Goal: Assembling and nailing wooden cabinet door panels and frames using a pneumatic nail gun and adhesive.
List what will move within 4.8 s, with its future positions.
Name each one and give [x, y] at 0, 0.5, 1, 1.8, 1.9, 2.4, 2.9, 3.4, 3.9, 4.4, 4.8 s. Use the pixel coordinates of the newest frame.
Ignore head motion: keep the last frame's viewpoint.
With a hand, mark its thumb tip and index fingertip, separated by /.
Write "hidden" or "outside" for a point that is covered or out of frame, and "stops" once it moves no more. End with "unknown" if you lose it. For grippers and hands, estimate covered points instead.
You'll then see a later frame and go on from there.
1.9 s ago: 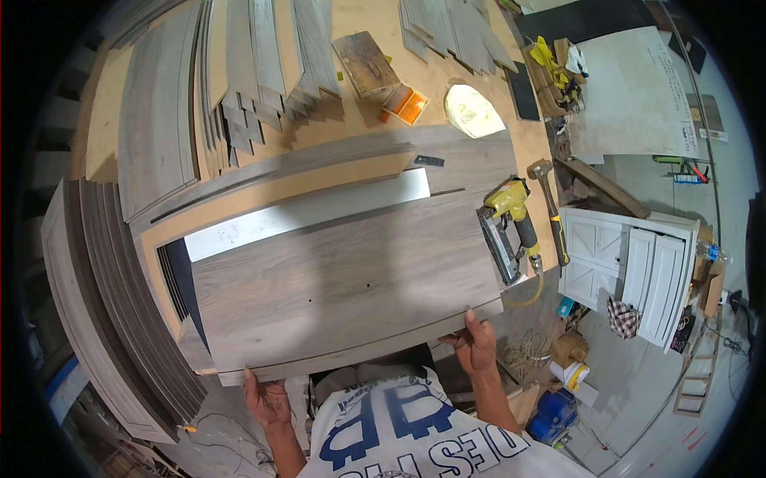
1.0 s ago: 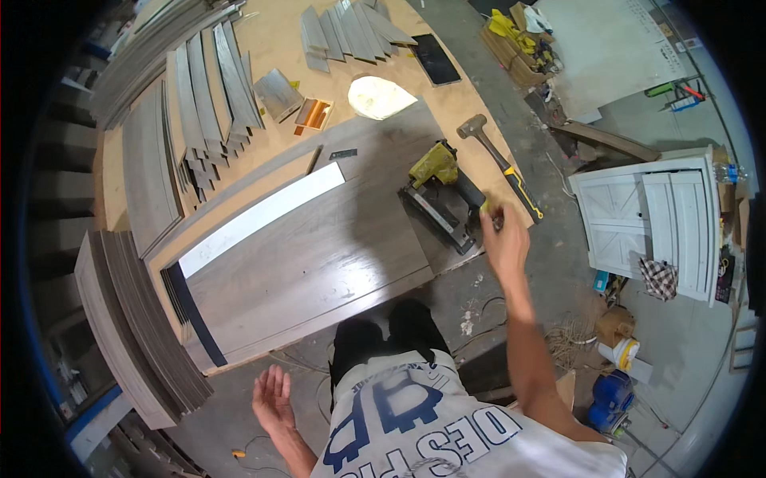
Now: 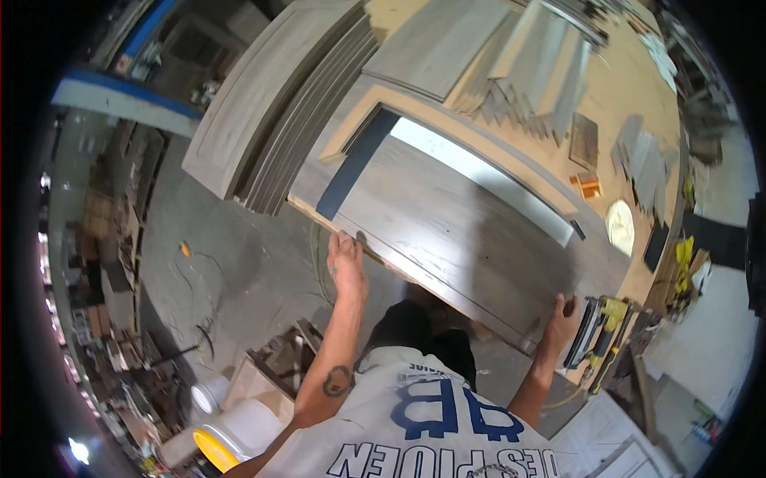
grey wood-grain cabinet door panel: [452, 239] [452, 235] [455, 232] [470, 244] [471, 246] [467, 250] [432, 233] [439, 243] [440, 241] [450, 243] [452, 239]
left hand: [346, 236]/[338, 234] [348, 245]/[340, 239] [340, 243]/[326, 239] [388, 186]/[368, 168] [384, 187]/[364, 172] [379, 179]/[355, 168] [345, 237]/[320, 230] [353, 248]/[353, 257] [345, 250]/[347, 257] [345, 240]/[327, 226] [340, 228]/[327, 213]
right hand: [561, 295]/[574, 295] [580, 298]/[592, 301] [577, 301]/[591, 302] [569, 302]/[584, 302] [566, 299]/[582, 302] [567, 298]/[581, 302] [497, 225]/[512, 209] [404, 153]/[413, 146] [403, 156]/[412, 146] [464, 194]/[468, 176] [535, 249]/[549, 226]

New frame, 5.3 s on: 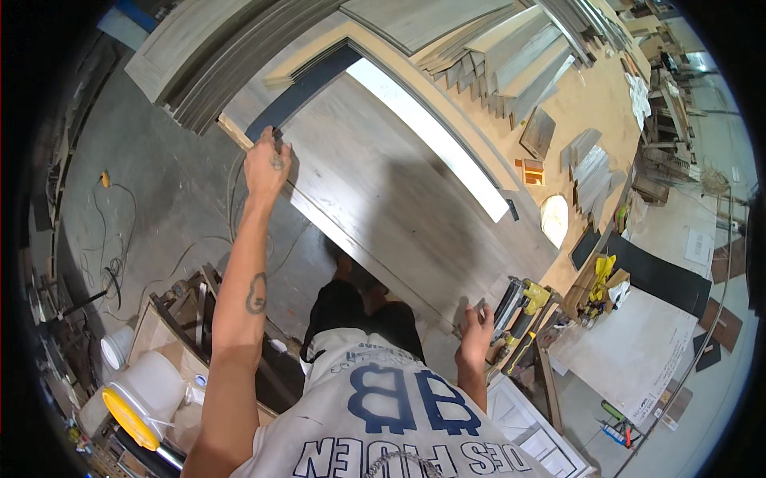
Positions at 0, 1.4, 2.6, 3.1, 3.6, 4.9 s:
grey wood-grain cabinet door panel: [383, 206] [393, 207] [398, 205] [403, 210] [407, 198] [391, 197]
left hand: [286, 145]/[269, 129] [346, 99]/[330, 86] [430, 318]/[428, 323] [438, 318]/[419, 309] [405, 287]/[389, 282] [324, 217]/[317, 218]
right hand: [470, 307]/[483, 305] [503, 280]/[509, 280] [494, 239]/[498, 225] [497, 234]/[501, 223] [466, 198]/[478, 183] [381, 123]/[400, 109]

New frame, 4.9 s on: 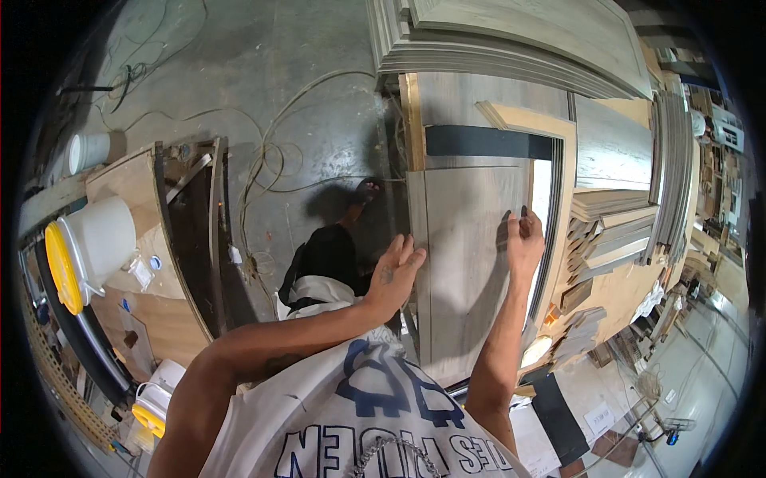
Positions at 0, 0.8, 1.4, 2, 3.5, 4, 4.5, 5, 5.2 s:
grey wood-grain cabinet door panel: [464, 263] [450, 267] [457, 278] [461, 285] [423, 244] stops
yellow pneumatic nail gun: [461, 388] [461, 388] [461, 388] [469, 369] [439, 397] [440, 402] [457, 414] [454, 399] [454, 398]
left hand: [423, 258]/[403, 237] [459, 159]/[468, 125] [490, 239]/[506, 211] [473, 355]/[504, 347] [487, 342]/[502, 341] stops
right hand: [513, 216]/[528, 212] [445, 357]/[456, 366] [455, 392]/[464, 401] [465, 380]/[470, 386] [435, 399]/[431, 399] [439, 404]/[436, 401] [454, 415]/[454, 412] [451, 399]/[451, 395] [449, 398]/[450, 394]

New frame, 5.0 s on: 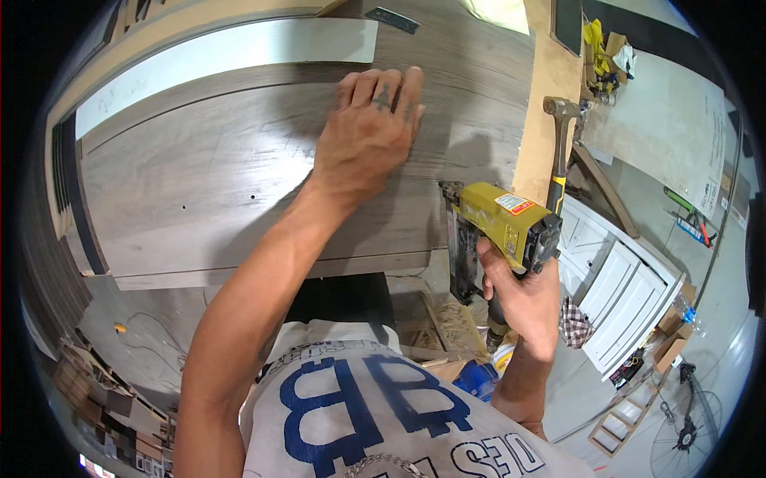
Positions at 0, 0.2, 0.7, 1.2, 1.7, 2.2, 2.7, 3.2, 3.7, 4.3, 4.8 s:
yellow pneumatic nail gun: [497, 233] [494, 229] [488, 223] [299, 266] [64, 189] [59, 198] [74, 157] [75, 155] [74, 235] [77, 234] [99, 281]
left hand: [415, 113]/[414, 74] [417, 113]/[414, 74] [418, 111]/[424, 70] [150, 284]/[139, 288] [150, 285]/[160, 272] [158, 280]/[158, 274] [148, 288]/[153, 276] [144, 292]/[152, 275] [146, 275]/[162, 264] [147, 276]/[161, 263] [172, 263]/[178, 264]
right hand: [482, 250]/[483, 235] [479, 248]/[481, 234] [479, 242]/[480, 228] [359, 281]/[380, 260] [72, 176]/[82, 152] [57, 187]/[72, 159] [66, 147]/[86, 122] [69, 143]/[87, 120] [90, 245]/[96, 213] [94, 244]/[103, 218] [129, 303]/[126, 273]

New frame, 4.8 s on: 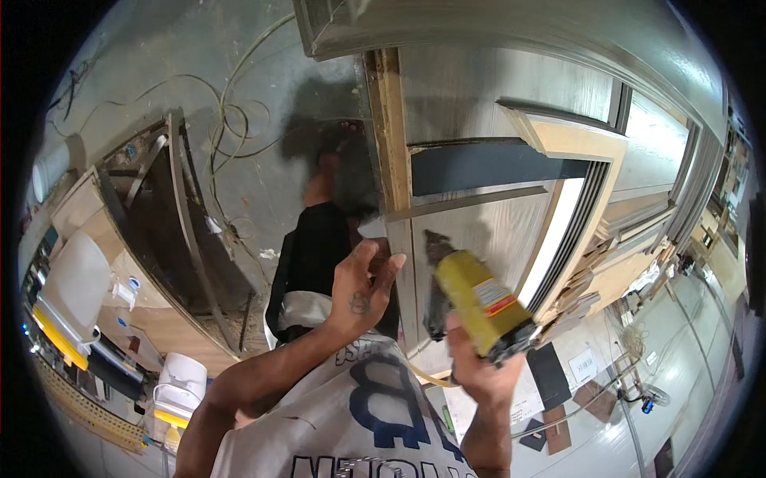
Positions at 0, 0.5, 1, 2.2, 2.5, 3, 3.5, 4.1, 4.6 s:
yellow pneumatic nail gun: [476, 301] [444, 302] [441, 303] [444, 302] [455, 294] [486, 316] [518, 326] [541, 264] [551, 268]
left hand: [396, 260]/[388, 257] [399, 262]/[393, 252] [399, 262]/[394, 252] [405, 276]/[392, 270] [408, 277]/[392, 272] [395, 259]/[380, 224] [453, 225]/[463, 193] [475, 228]/[493, 192] [472, 228]/[495, 193]
right hand: [443, 326]/[459, 308] [405, 336]/[427, 308] [406, 339]/[431, 306] [412, 326]/[424, 307] [425, 313]/[434, 294] [465, 326]/[470, 317] [504, 335]/[504, 326] [523, 274]/[525, 263] [538, 271]/[535, 267]

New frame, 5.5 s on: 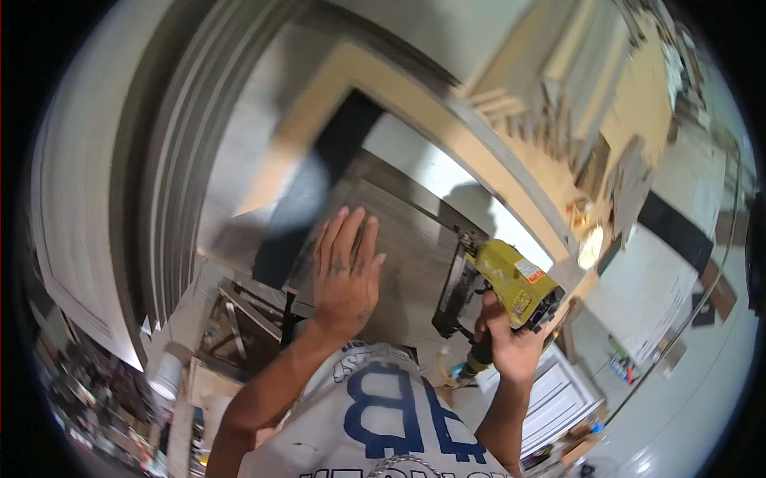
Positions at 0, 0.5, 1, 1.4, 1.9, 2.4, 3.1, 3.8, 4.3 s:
yellow pneumatic nail gun: [503, 287] [496, 309] [490, 298] [484, 296] [516, 323] [518, 316] [549, 341] [543, 333] [544, 332]
left hand: [380, 258]/[374, 219] [439, 249]/[460, 227] [438, 250]/[459, 227] [436, 247]/[462, 226] [467, 270]/[500, 251] [476, 270]/[500, 250] [521, 295]/[540, 280] stops
right hand: [486, 296]/[484, 298] [481, 321]/[481, 314] [476, 308]/[476, 305] [471, 314]/[476, 307] [503, 329]/[504, 323] [507, 321]/[504, 318] [543, 345]/[540, 341] [531, 347]/[541, 335] [534, 349]/[544, 338]

